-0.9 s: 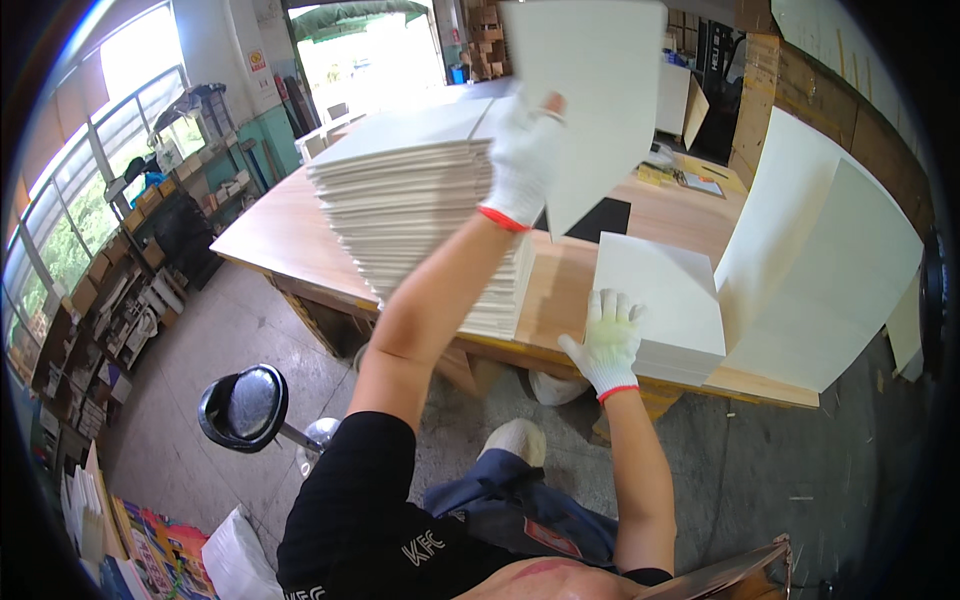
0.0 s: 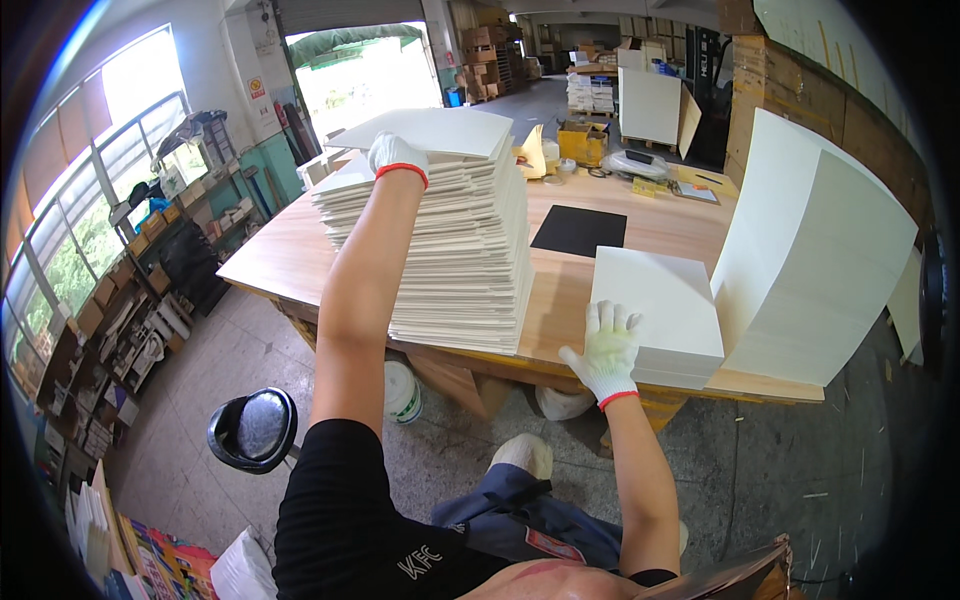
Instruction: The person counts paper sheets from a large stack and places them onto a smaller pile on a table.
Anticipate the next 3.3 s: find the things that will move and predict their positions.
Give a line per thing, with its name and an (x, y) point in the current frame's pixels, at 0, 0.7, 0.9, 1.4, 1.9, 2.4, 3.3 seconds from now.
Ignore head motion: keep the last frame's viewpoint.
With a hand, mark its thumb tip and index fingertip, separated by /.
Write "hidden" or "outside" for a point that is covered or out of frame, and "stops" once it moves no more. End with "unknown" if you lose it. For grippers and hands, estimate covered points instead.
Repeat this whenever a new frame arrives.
left hand: (414, 150)/(404, 148) (502, 210)/(470, 156) (636, 313)/(660, 296) (674, 330)/(691, 330) (683, 344)/(696, 326) (683, 345)/(695, 329) (679, 313)/(696, 292)
right hand: (566, 349)/(597, 303) (579, 341)/(597, 318) (675, 337)/(691, 336) (715, 319)/(719, 333) (726, 320)/(718, 336) (724, 322)/(718, 337) (687, 343)/(701, 309)

